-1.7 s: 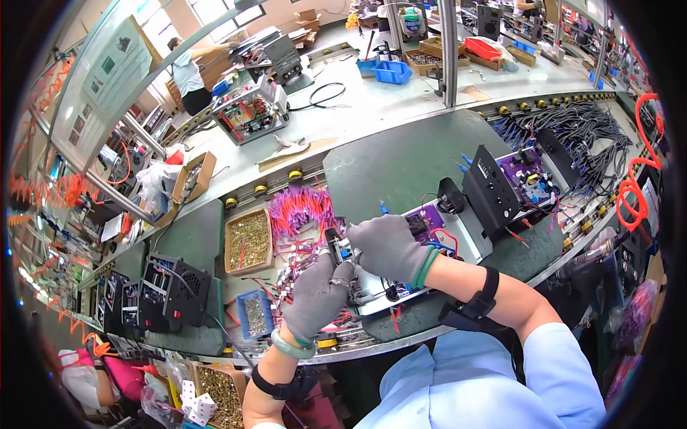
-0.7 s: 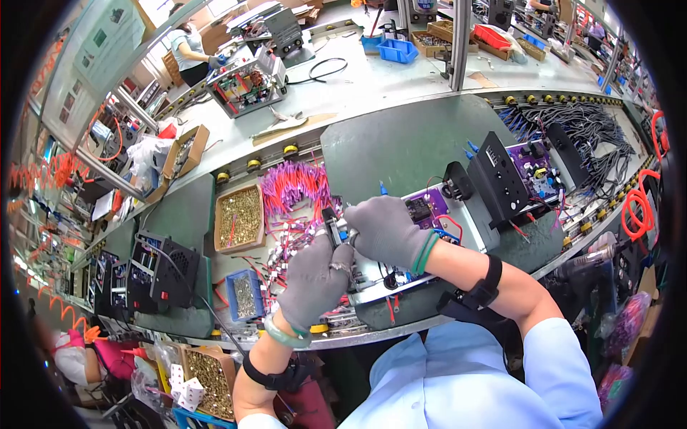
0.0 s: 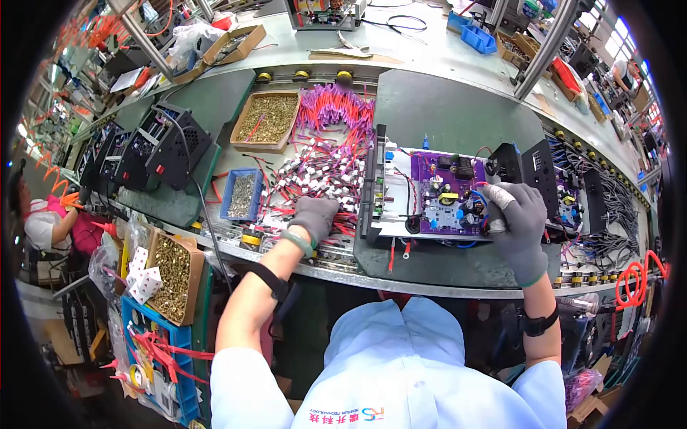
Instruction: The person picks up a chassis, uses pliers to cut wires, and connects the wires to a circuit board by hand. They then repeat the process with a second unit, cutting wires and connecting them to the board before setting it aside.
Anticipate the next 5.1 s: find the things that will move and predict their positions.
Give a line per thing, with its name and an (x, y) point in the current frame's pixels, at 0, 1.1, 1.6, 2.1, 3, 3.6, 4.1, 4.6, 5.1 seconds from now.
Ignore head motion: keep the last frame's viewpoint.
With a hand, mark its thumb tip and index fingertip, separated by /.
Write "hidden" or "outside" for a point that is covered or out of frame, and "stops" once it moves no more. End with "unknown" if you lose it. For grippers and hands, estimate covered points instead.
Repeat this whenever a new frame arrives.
short red wire with black sleeve: hidden (489, 187) (540, 169) (496, 177) (494, 195) (478, 205) hidden hidden hidden
short red wire with black sleeve: hidden hidden hidden hidden (284, 208) (253, 184) (463, 155) (455, 157) (458, 156)
left hand: (326, 220)/(330, 212) (411, 215)/(400, 228) (294, 213)/(297, 209) (282, 223)/(282, 222) (282, 216)/(279, 214) (272, 188)/(271, 191) (467, 177)/(469, 176) stops
right hand: (493, 202)/(489, 188) (433, 200)/(424, 187) (519, 180)/(514, 171) (488, 197)/(482, 191) (486, 194)/(485, 186) (482, 198)/(480, 194) (495, 179)/(495, 171) stops

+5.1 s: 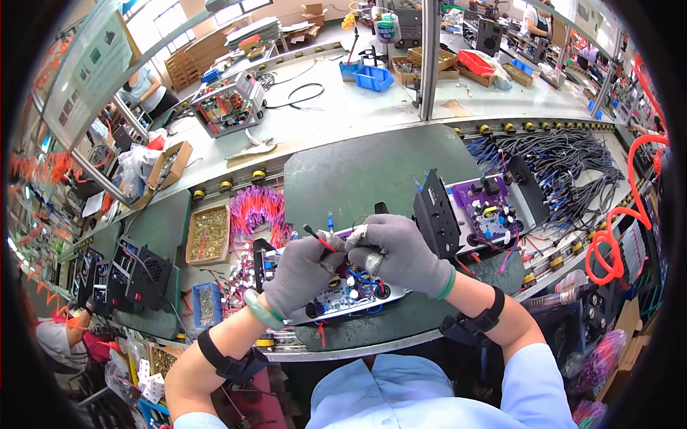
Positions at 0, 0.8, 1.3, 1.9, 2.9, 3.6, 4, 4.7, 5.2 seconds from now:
short red wire with black sleeve: (324, 242) (327, 244) (334, 260) (334, 253) hidden (375, 238) (361, 222) (355, 229) (356, 230)
left hand: (343, 256)/(344, 252) (345, 259)/(346, 249) (341, 265)/(351, 255) (343, 263)/(344, 260) (337, 274)/(339, 267) (385, 249)/(381, 248) (360, 232)/(355, 240) (362, 239)/(359, 245) (363, 238)/(359, 242)
right hand: (355, 255)/(354, 246) (354, 251)/(359, 245) (355, 253)/(354, 243) (354, 251)/(352, 245) (352, 249)/(350, 242) (400, 249)/(402, 244) (391, 242)/(389, 213) stops

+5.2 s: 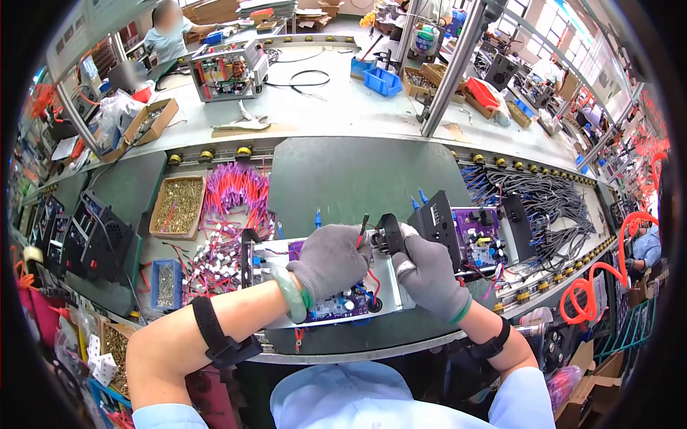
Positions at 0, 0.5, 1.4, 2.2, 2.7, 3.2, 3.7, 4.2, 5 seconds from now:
metal chassis with purple circuit board: (327, 279) (329, 285) (329, 282) (324, 282) (324, 277) (206, 280) stops
metal chassis with purple circuit board: (474, 237) (474, 237) (474, 237) (474, 237) (474, 237) (456, 243) (378, 260) stops
short red wire with black sleeve: (361, 237) (375, 241) hidden hidden hidden hidden hidden hidden hidden
dark green conveyor pallet: (365, 214) (365, 214) (365, 214) (365, 214) (365, 214) (356, 214) (304, 211) (308, 214) (309, 219)
left hand: (368, 247)/(361, 251) (373, 257)/(368, 245) (357, 245)/(352, 243) (362, 255)/(366, 247) (388, 262)/(388, 249) (434, 284)/(412, 221) (325, 301)/(297, 268) (325, 308)/(297, 279) (325, 307)/(294, 282)
right hand: (400, 254)/(395, 231) (399, 254)/(399, 235) (397, 256)/(402, 224) (396, 259)/(401, 224) (430, 263)/(423, 232) (495, 240)/(505, 241) (414, 197)/(424, 189) (418, 202)/(416, 197) (415, 220)/(409, 217)

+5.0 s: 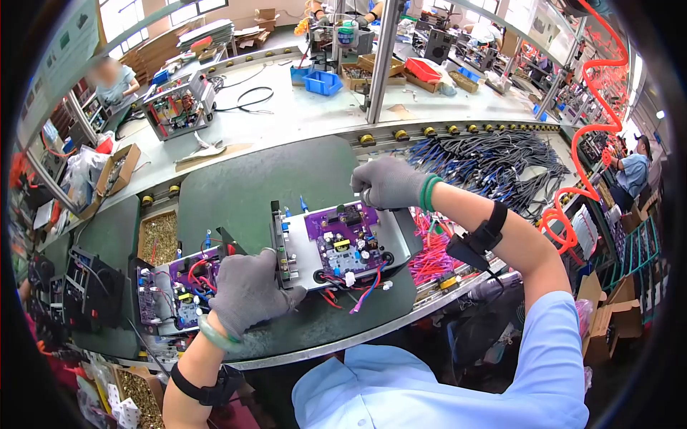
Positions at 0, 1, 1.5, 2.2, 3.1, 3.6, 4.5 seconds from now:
left hand: (299, 293)/(267, 275) (298, 289)/(276, 272) (298, 290)/(272, 274) (295, 283)/(276, 253) (370, 239)/(366, 226) (365, 236)/(360, 247) (361, 246)/(360, 240)
right hand: (365, 196)/(360, 195) (362, 198)/(352, 192) (369, 200)/(366, 201) (379, 223)/(368, 219) (376, 246)/(371, 240) (372, 257)/(373, 243) (373, 249)/(377, 240)

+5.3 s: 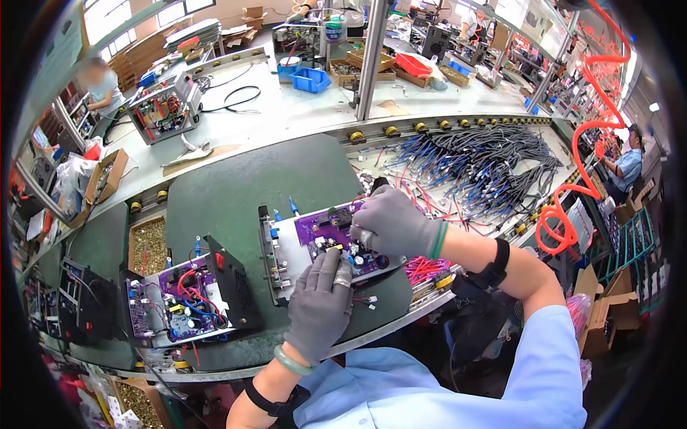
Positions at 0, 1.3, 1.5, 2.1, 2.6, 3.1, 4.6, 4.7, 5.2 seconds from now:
left hand: (346, 288)/(346, 261) (380, 265)/(374, 255) (371, 261)/(364, 271) (366, 303)/(365, 269) (362, 300)/(359, 270) (323, 328)/(323, 319) (271, 206)/(286, 218) (270, 210)/(285, 220) (266, 213)/(285, 220)
right hand: (356, 236)/(366, 234) (379, 260)/(378, 253) (376, 265)/(376, 256) (364, 223)/(372, 224) (368, 227)/(367, 226) (364, 227)/(362, 222) (305, 284)/(309, 279) (308, 282)/(314, 276) (314, 289)/(315, 283)

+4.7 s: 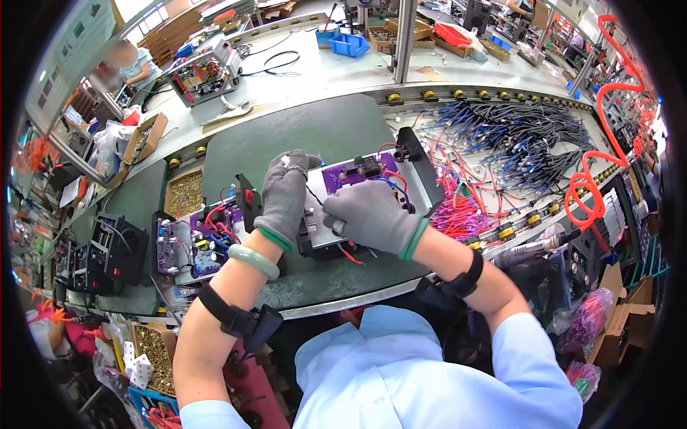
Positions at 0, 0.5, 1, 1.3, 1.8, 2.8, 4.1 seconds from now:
left hand: (300, 150)/(315, 162) (296, 152)/(315, 162) (295, 151)/(314, 160) (296, 150)/(315, 160) (307, 159)/(315, 161) (315, 188)/(315, 179) (312, 176)/(315, 159)
right hand: (331, 221)/(338, 216) (336, 230)/(339, 225) (339, 228)/(338, 224) (337, 226)/(331, 219) (327, 204)/(326, 195) (325, 188)/(315, 191) (326, 185)/(319, 181)

